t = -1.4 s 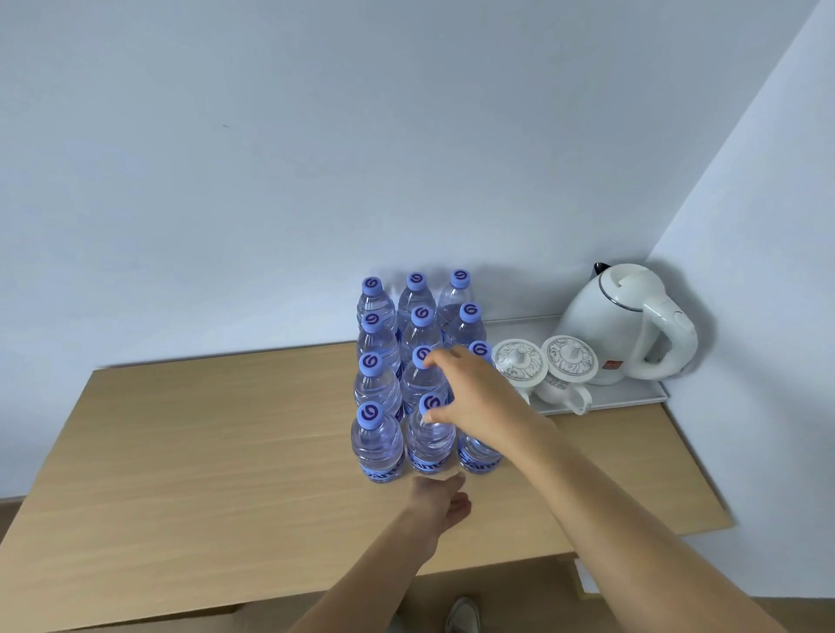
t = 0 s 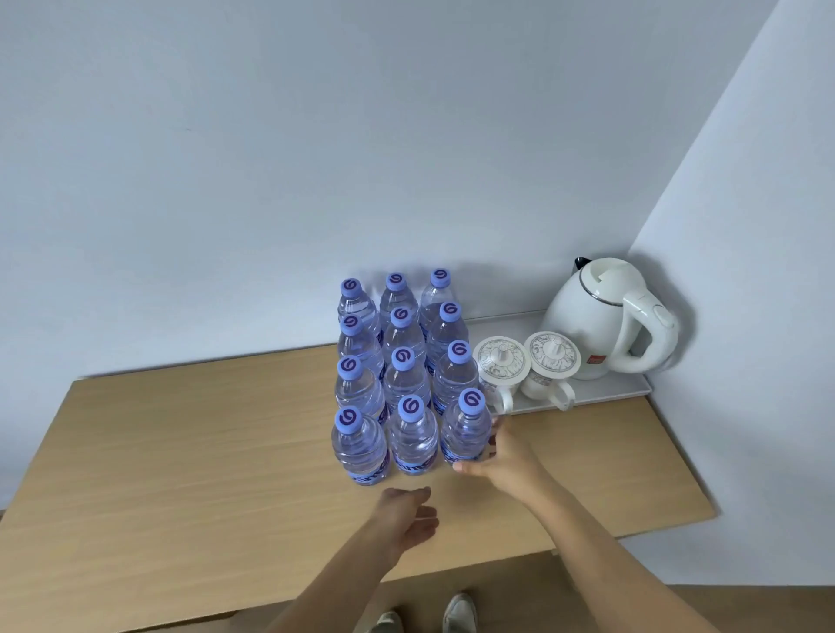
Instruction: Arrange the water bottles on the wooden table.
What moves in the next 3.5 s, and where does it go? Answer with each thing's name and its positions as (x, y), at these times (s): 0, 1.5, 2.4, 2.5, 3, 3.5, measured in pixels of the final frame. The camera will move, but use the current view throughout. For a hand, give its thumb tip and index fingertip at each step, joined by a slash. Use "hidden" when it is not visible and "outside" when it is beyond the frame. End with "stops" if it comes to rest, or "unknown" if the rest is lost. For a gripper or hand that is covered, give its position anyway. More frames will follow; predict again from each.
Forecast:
left hand: (432, 494)/(425, 501) (350, 428)/(350, 388) (342, 427)/(347, 392) (338, 427)/(347, 393) (332, 358)/(340, 351) (342, 352)/(346, 347)
right hand: (451, 467)/(476, 427) (467, 389)/(465, 351) (463, 387)/(458, 355) (467, 387)/(459, 353) (461, 332)/(468, 306) (444, 336)/(451, 318)

